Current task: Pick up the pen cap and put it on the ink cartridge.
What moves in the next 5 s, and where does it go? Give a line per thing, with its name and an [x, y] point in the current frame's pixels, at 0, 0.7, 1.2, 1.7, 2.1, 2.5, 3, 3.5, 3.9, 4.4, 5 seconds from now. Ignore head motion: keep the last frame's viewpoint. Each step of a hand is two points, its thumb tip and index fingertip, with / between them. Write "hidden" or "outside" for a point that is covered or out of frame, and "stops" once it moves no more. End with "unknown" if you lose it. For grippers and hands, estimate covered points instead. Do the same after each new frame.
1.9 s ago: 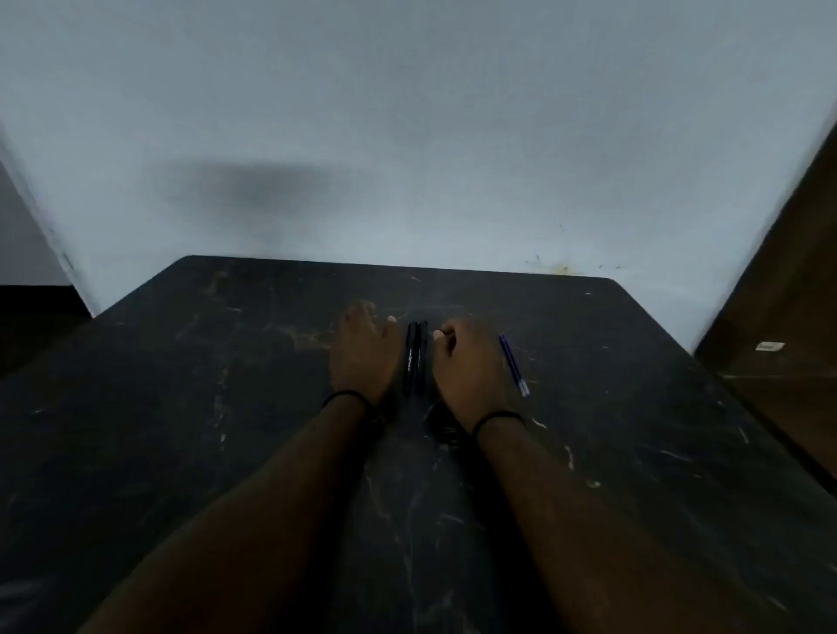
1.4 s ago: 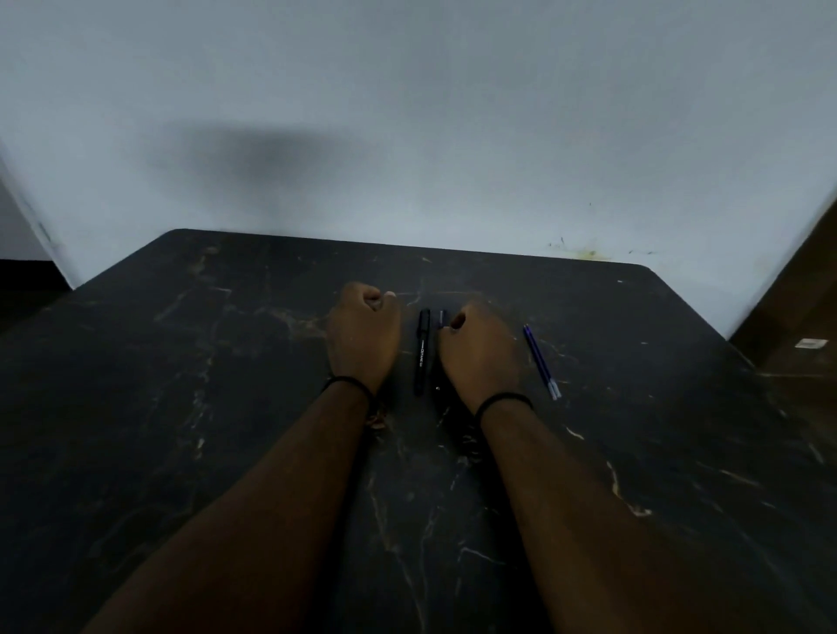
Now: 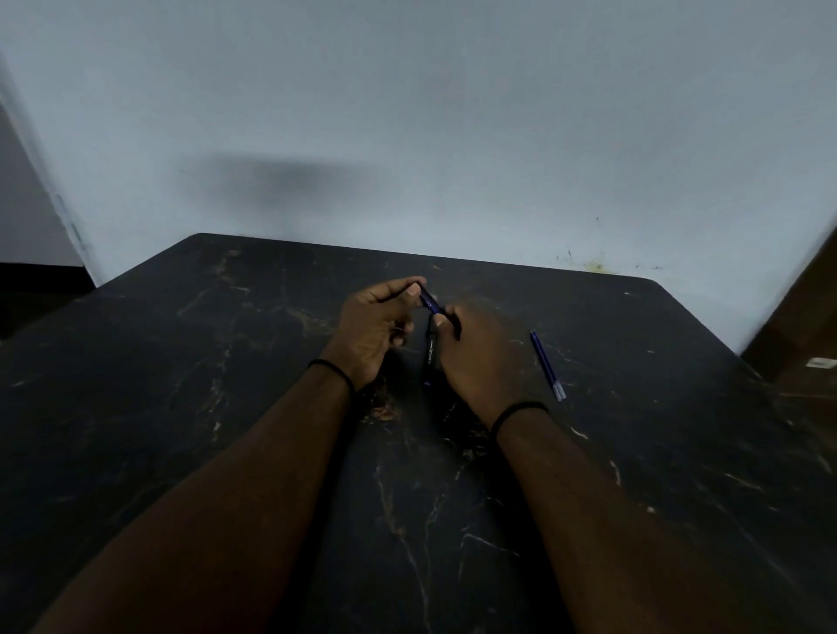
black pen barrel: [451, 322] [443, 322] [447, 325] [458, 325] [463, 311] [444, 317] [438, 332] [438, 333] [433, 330] [431, 320] [433, 328]
black pen cap: [428, 299] [423, 302] [414, 297] [385, 344] hidden hidden hidden hidden hidden hidden hidden
black pen grip with blue tip: hidden hidden hidden [437, 303] [447, 289] [421, 286] [418, 286] [416, 289] [410, 280] stops
left hand: [415, 294]/[425, 286] [414, 294]/[426, 292] [399, 287]/[410, 287] [379, 302]/[360, 320] [397, 274]/[396, 286] [413, 289]/[431, 281] [413, 294]/[434, 281] [414, 289]/[428, 289] [412, 283]/[425, 282] [413, 278]/[426, 281] [408, 281]/[434, 273]
right hand: [441, 312]/[439, 331] [437, 314]/[441, 343] [433, 307]/[452, 351] [447, 304]/[456, 340] [457, 301]/[461, 308] [439, 304]/[425, 322] [435, 309]/[417, 332] [430, 306]/[424, 329] [427, 299]/[418, 326] stops

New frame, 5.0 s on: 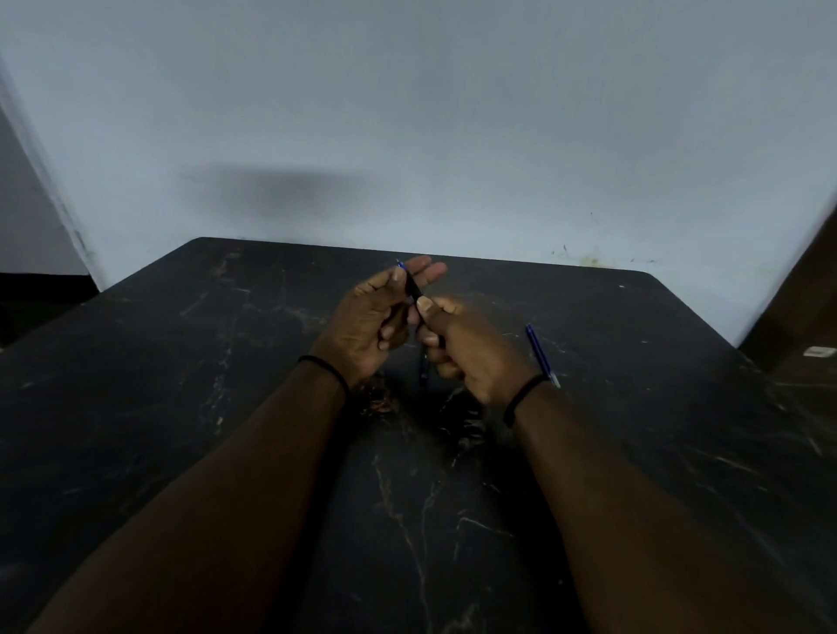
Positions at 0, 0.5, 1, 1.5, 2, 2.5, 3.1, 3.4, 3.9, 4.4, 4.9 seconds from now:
black pen barrel: [429, 322] [424, 319] [431, 327] [434, 331] [436, 335] [434, 335] [437, 333] [437, 328] [431, 326] [449, 322] [465, 319]
black pen grip with blue tip: [407, 277] [408, 285] [407, 284] [405, 280] [405, 282] [408, 282] [414, 286] [410, 283] [406, 283] [376, 276] hidden
blue ink cartridge: hidden hidden hidden hidden hidden hidden hidden hidden hidden [421, 303] [440, 300]
left hand: [404, 277]/[429, 269] [403, 276]/[417, 283] [402, 277]/[421, 278] [403, 289]/[414, 282] [403, 290]/[414, 284] [406, 291]/[417, 283] [409, 292]/[419, 284] [407, 291]/[417, 285] [405, 291]/[415, 284] [379, 269]/[379, 278] [393, 315]/[373, 337]
right hand: [423, 298]/[413, 321] [422, 300]/[422, 327] [425, 305]/[413, 318] [423, 307]/[413, 316] [423, 308]/[416, 314] [423, 309]/[418, 314] [416, 315]/[427, 309] [436, 299]/[412, 310] [420, 306]/[416, 314] [435, 310]/[440, 330] [450, 307]/[453, 326]

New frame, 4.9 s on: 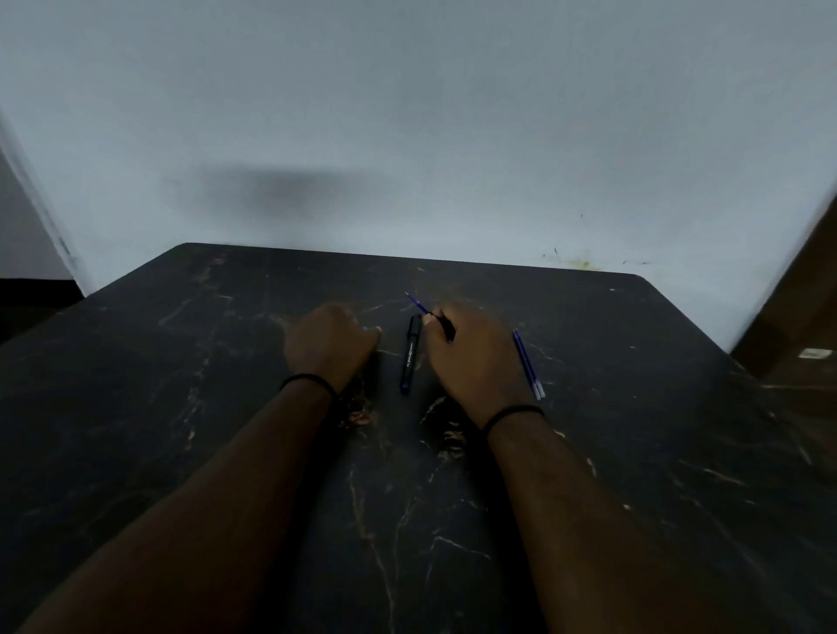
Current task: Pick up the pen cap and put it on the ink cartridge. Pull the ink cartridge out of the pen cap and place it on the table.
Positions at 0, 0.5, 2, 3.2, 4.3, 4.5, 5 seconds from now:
black pen barrel: [446, 327] [447, 337] [421, 314] stops
blue ink cartridge: [421, 307] [452, 274] [563, 346] [521, 351] [521, 351] [521, 351] hidden
blue ink cartridge: [531, 365] [531, 365] [531, 365] [502, 363] stops
blue ink cartridge: [526, 366] [526, 366] [526, 366] [498, 370] [492, 384] stops
left hand: [375, 323]/[354, 345] [449, 334]/[448, 317] [428, 322]/[425, 318] stops
right hand: [431, 315]/[435, 334] [450, 281]/[444, 286] [555, 344]/[559, 373] [524, 358]/[526, 371] [533, 357]/[539, 372] [532, 356]/[539, 370] [509, 343]/[522, 371]

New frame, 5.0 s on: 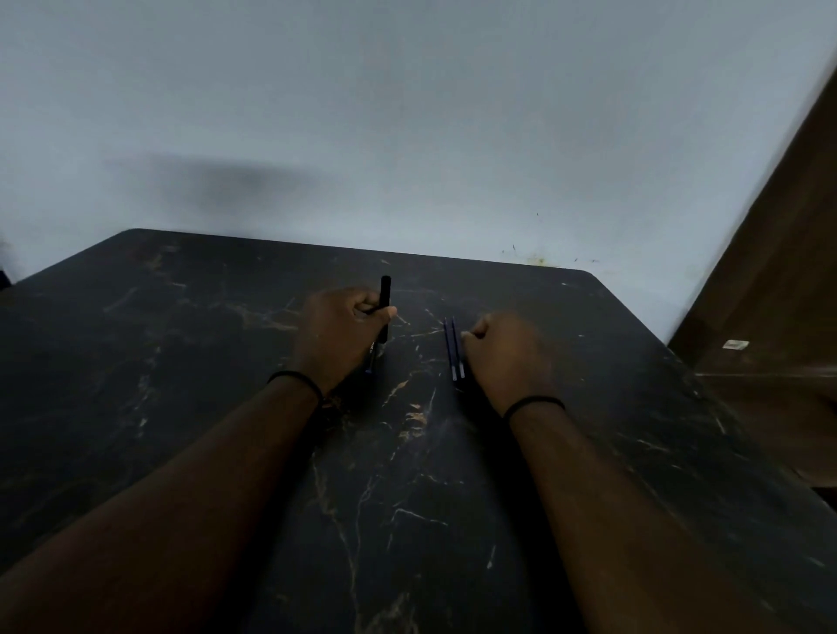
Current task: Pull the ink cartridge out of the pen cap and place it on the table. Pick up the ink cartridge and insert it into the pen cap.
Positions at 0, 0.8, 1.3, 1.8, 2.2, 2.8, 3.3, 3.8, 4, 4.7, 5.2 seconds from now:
black pen barrel: [385, 306] [385, 305] [395, 300] [401, 304] [408, 305] [436, 314] [422, 336] [419, 346] [413, 357] [420, 350] [422, 350]
blue ink cartridge: [458, 348] [465, 340] [464, 266] [464, 271] [457, 273] [453, 262] [424, 279] [417, 285] [404, 295] [393, 323] [395, 324]
left hand: [390, 309]/[387, 307] [393, 309]/[391, 308] [403, 305]/[397, 295] [407, 309]/[407, 294] [414, 307]/[415, 298] [344, 272]/[344, 288] [342, 315]/[309, 323] [366, 280]/[358, 314] [351, 274]/[362, 277] [353, 275]/[366, 281] [359, 276]/[373, 284]
right hand: [469, 331]/[480, 356] [460, 335]/[474, 344] [442, 290]/[453, 286] [449, 284]/[454, 283] [443, 284]/[450, 285] [438, 288]/[439, 294] [419, 305]/[422, 315] [414, 311]/[419, 329] [399, 321]/[411, 338] [394, 335]/[402, 351] [397, 337]/[404, 351]

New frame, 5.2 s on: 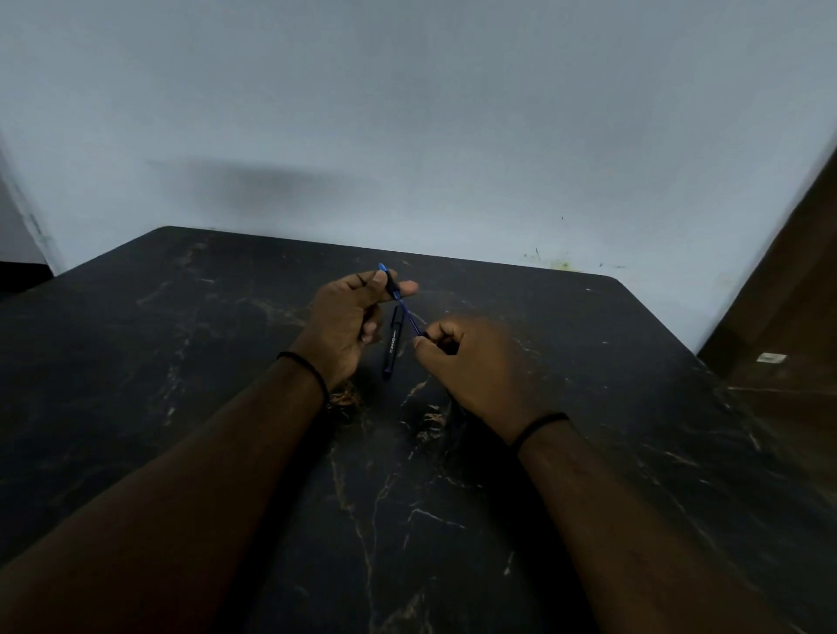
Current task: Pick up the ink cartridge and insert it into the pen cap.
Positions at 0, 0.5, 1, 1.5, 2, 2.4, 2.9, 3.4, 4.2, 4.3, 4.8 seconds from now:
black pen barrel: [442, 350] [446, 340] [459, 332] [461, 329] [464, 326] [460, 324] [455, 330] stops
black pen grip with blue tip: [390, 281] [406, 289] [422, 302] stops
left hand: [381, 276]/[395, 284] [399, 282]/[410, 292] [415, 291]/[416, 304] [417, 294]/[419, 309] [422, 294]/[424, 308] [414, 294]/[418, 298] [413, 298]/[421, 293] stops
right hand: [417, 337]/[424, 351] [423, 330]/[435, 346] [435, 324]/[442, 332] [443, 326]/[446, 326] [439, 320]/[443, 316] [444, 313]/[443, 336] [432, 326]/[444, 323] [438, 332]/[446, 337] [435, 333]/[446, 338] [443, 326]/[442, 347] [435, 329]/[442, 342]

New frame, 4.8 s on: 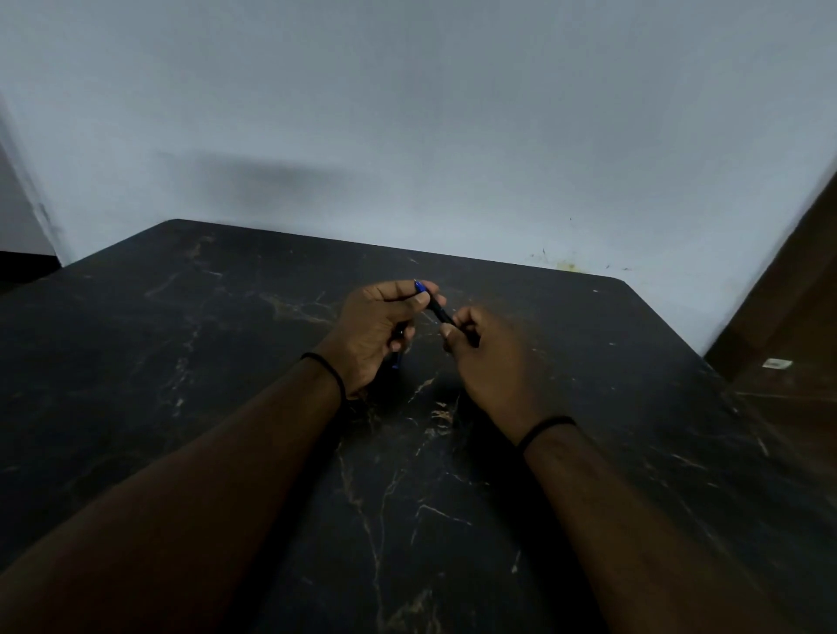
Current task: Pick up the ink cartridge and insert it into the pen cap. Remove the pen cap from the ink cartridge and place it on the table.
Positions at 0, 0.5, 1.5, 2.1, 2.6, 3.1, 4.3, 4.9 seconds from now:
black pen barrel: [463, 332] [449, 330] [449, 325] [442, 332] [440, 338] [447, 337] [438, 339] [446, 323]
black pen cap: hidden hidden hidden [366, 272] [397, 284] [406, 295] [397, 304] [436, 286]
black pen grip with blue tip: [430, 299] [422, 296] [421, 282] [411, 295] [411, 309] hidden hidden hidden
black capped pen: [399, 345] [399, 345] [399, 345] [399, 345] [399, 345] [399, 345] [399, 345] [383, 297]
left hand: [423, 299]/[435, 291] [428, 278]/[431, 290] [364, 283]/[335, 317] [358, 268]/[374, 281] [386, 275]/[401, 284] [391, 277]/[404, 278] [369, 251]/[383, 310] [391, 302]/[378, 324]
right hand: [443, 326]/[450, 339] [437, 327]/[450, 329] [431, 315]/[433, 321] [424, 325]/[428, 323] [425, 331]/[433, 344] [429, 331]/[441, 343] [419, 327]/[431, 343] [436, 315]/[443, 327]

